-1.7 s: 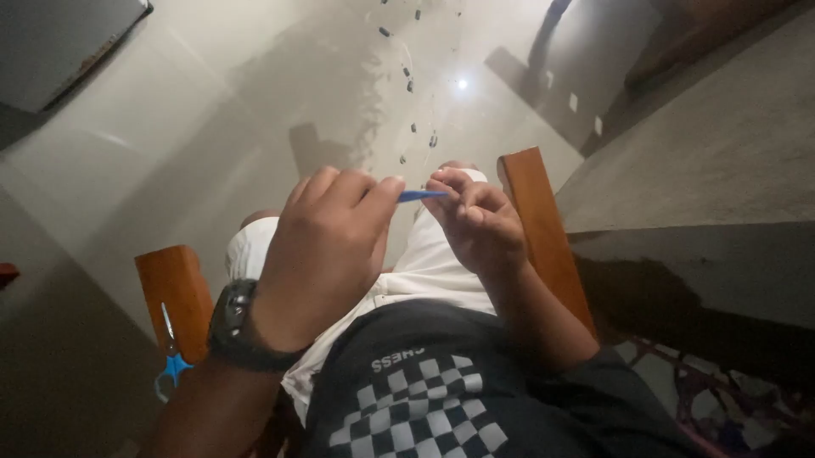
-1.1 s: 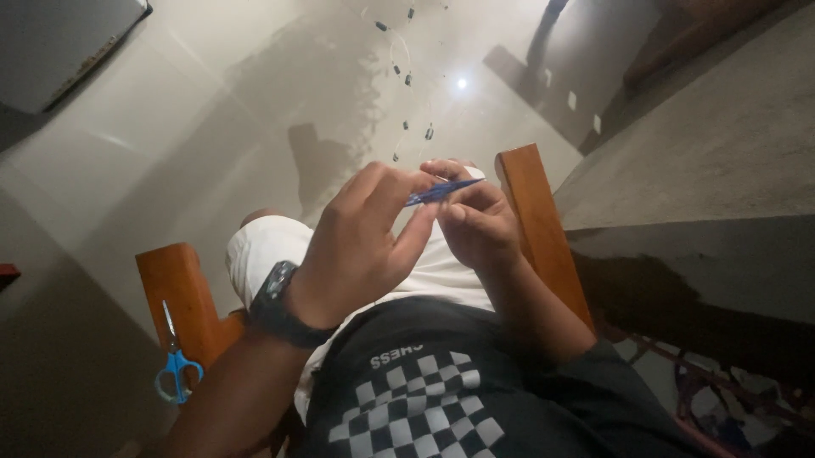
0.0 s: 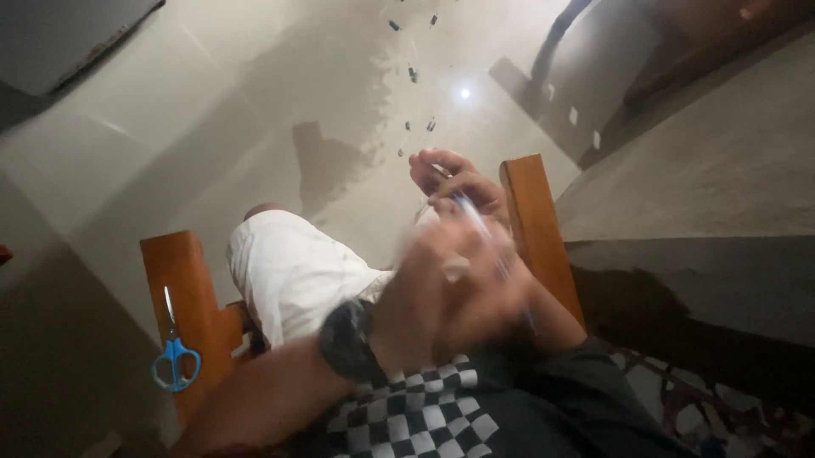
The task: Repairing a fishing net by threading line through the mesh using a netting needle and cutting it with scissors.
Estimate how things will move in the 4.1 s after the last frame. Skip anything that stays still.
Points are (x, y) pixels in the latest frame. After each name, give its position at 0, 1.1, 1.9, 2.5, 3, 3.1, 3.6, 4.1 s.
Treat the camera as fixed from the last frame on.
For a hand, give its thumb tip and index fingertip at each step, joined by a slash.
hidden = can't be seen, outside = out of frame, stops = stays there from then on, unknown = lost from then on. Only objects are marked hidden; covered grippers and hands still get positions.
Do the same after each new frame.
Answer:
blue plastic netting needle: (494, 257) (438, 231) (347, 168) (373, 256) (365, 288) (359, 295) (385, 336) (458, 340)
left hand: (473, 275)/(486, 266) (446, 243)/(432, 200) (359, 181)/(358, 155) (354, 268)/(322, 289) (355, 299)/(318, 316) (353, 307)/(311, 323) (349, 344)/(337, 348) (419, 332)/(415, 346)
right hand: (437, 207)/(436, 201) (470, 210)/(470, 214) (452, 206)/(449, 209) (444, 215)/(440, 216) (446, 217)/(438, 219) (446, 216)/(438, 218) (440, 229)/(436, 232) (437, 238)/(431, 240)

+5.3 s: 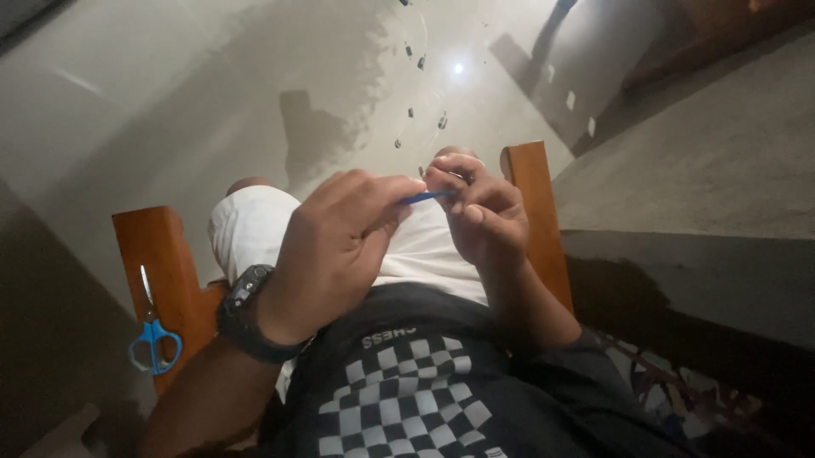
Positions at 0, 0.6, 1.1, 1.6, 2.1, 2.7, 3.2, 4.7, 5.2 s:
blue plastic netting needle: (410, 200) (420, 191) (418, 191) (431, 191) (494, 264) (445, 240) (329, 213) (433, 272) (439, 258)
left hand: (401, 210)/(420, 189) (415, 203)/(428, 185) (423, 200)/(431, 190) (450, 197)/(427, 188) (508, 297)/(495, 293) (443, 223)/(432, 207) (269, 225)/(251, 211) (454, 224)/(467, 220) (453, 215)/(460, 205)
right hand: (464, 212)/(461, 218) (468, 212)/(464, 216) (472, 207)/(465, 214) (463, 207)/(464, 201) (449, 188)/(444, 182) (479, 191)/(478, 196) (483, 184)/(481, 193) (490, 191)/(483, 203) (482, 198)/(477, 207)

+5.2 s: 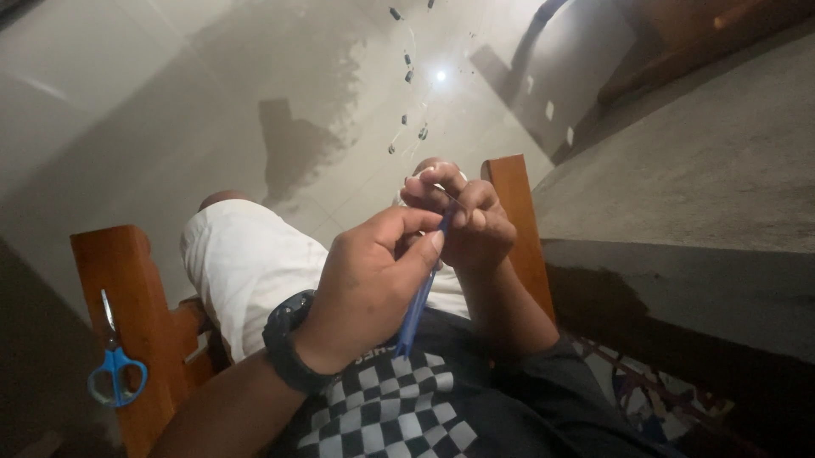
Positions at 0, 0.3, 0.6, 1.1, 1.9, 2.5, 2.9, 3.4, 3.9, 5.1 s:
blue plastic netting needle: (424, 282) (425, 225) (431, 222) (446, 233) (447, 246) (427, 279) (419, 279) (423, 275) (409, 235) (320, 332)
clear fishing net with small weights: (413, 125) (404, 129) (404, 128) (402, 129) (401, 130) (398, 130) (396, 131) (397, 133) (394, 129) (403, 133)
left hand: (438, 239)/(444, 227) (420, 222)/(427, 209) (423, 229)/(426, 219) (434, 240)/(442, 231) (435, 241)/(445, 234) (432, 231)/(441, 225) (420, 230)/(426, 220) (426, 232)/(428, 219) (410, 241)/(411, 204) (359, 299)/(358, 294)
right hand: (467, 220)/(462, 229) (477, 212)/(469, 224) (479, 212)/(472, 224) (484, 206)/(483, 215) (478, 216)/(471, 225) (476, 220)/(470, 227) (475, 219)/(466, 230) (468, 229)/(456, 238) (459, 227)/(449, 235) (434, 217)/(431, 223)

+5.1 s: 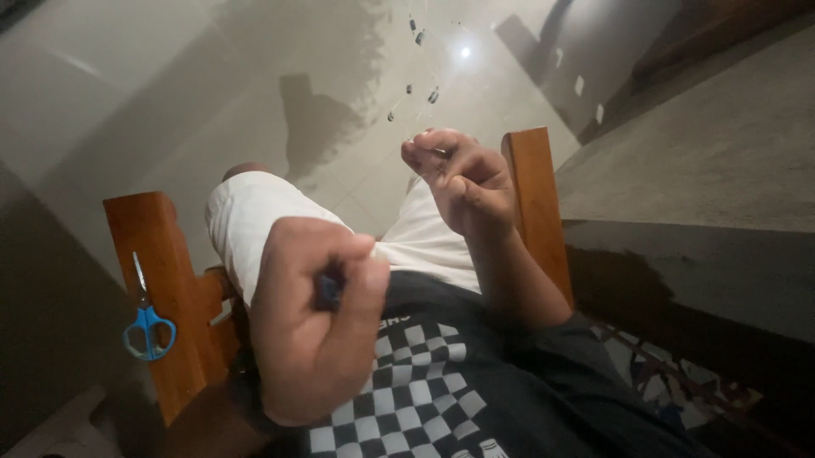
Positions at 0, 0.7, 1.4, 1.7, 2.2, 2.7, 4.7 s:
blue plastic netting needle: (330, 288) (357, 277) (361, 308) (347, 310) (395, 327) (438, 327) hidden
clear fishing net with small weights: (420, 94) (410, 96) (404, 95) (405, 96) (399, 95) (399, 90) (424, 72)
left hand: (370, 256)/(369, 252) (385, 260)/(393, 257) (396, 288)/(402, 285) (385, 289)/(392, 294) (421, 312)/(425, 320) (442, 316)/(458, 319) (354, 332)/(358, 342)
right hand: (451, 184)/(447, 190) (432, 208)/(430, 206) (428, 219)/(425, 214) (435, 216)/(432, 214) (429, 215)/(425, 215) (420, 219)/(416, 212) (491, 172)/(493, 181)

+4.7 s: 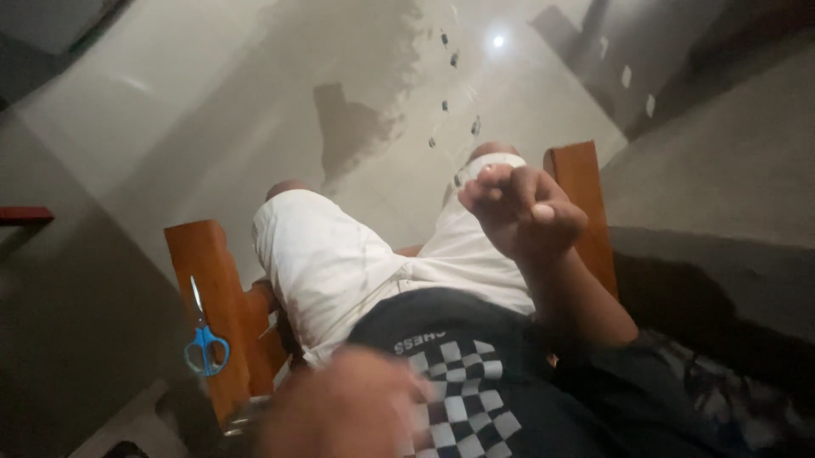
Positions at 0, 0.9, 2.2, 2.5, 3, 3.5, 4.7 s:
blue-handled scissors: (202, 331) (260, 328) (478, 262) (477, 261) (444, 280) (215, 326) hidden
clear fishing net with small weights: (460, 117) (468, 112) (486, 125) (485, 123) (489, 123) (470, 119) (477, 129)
left hand: (393, 364)/(396, 373) (269, 343)/(258, 308) (446, 283)/(469, 255) (444, 282)/(467, 258) (422, 308)/(431, 275) (220, 348)/(212, 331) (242, 320)/(203, 361)
right hand: (530, 216)/(532, 224) (534, 214)/(538, 222) (550, 223)/(548, 229) (549, 223)/(547, 229) (547, 218)/(545, 224) (507, 227)/(509, 224) (539, 203)/(536, 211)

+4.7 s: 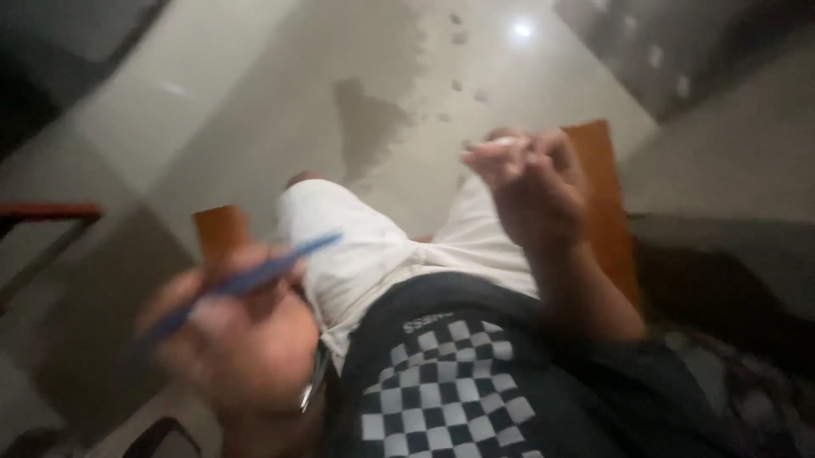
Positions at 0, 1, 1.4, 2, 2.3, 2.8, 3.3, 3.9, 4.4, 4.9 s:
blue plastic netting needle: (229, 288) (243, 219) (242, 232) (266, 210) (358, 185) (518, 180) (598, 205) (552, 251) (519, 284) (460, 237)
clear fishing net with small weights: (467, 92) (467, 104) (471, 106) (489, 98) (497, 98) (532, 102) (527, 101) (490, 99) (498, 101) (498, 99)
left hand: (240, 267)/(201, 294) (219, 226)/(235, 211) (241, 230)/(243, 205) (267, 203)/(272, 191) (354, 194)/(358, 171) (477, 182)/(487, 197) (546, 206)/(595, 188) (567, 351)/(569, 341) (524, 249)/(504, 238) (477, 234)/(477, 217)
right hand: (533, 164)/(528, 172) (534, 178)/(528, 185) (546, 180)/(539, 187) (551, 183)/(557, 172) (541, 191)/(545, 176) (565, 205)/(568, 196) (529, 215)/(527, 203) (528, 191)/(527, 186) (531, 190)/(527, 186) (516, 191)/(516, 188)

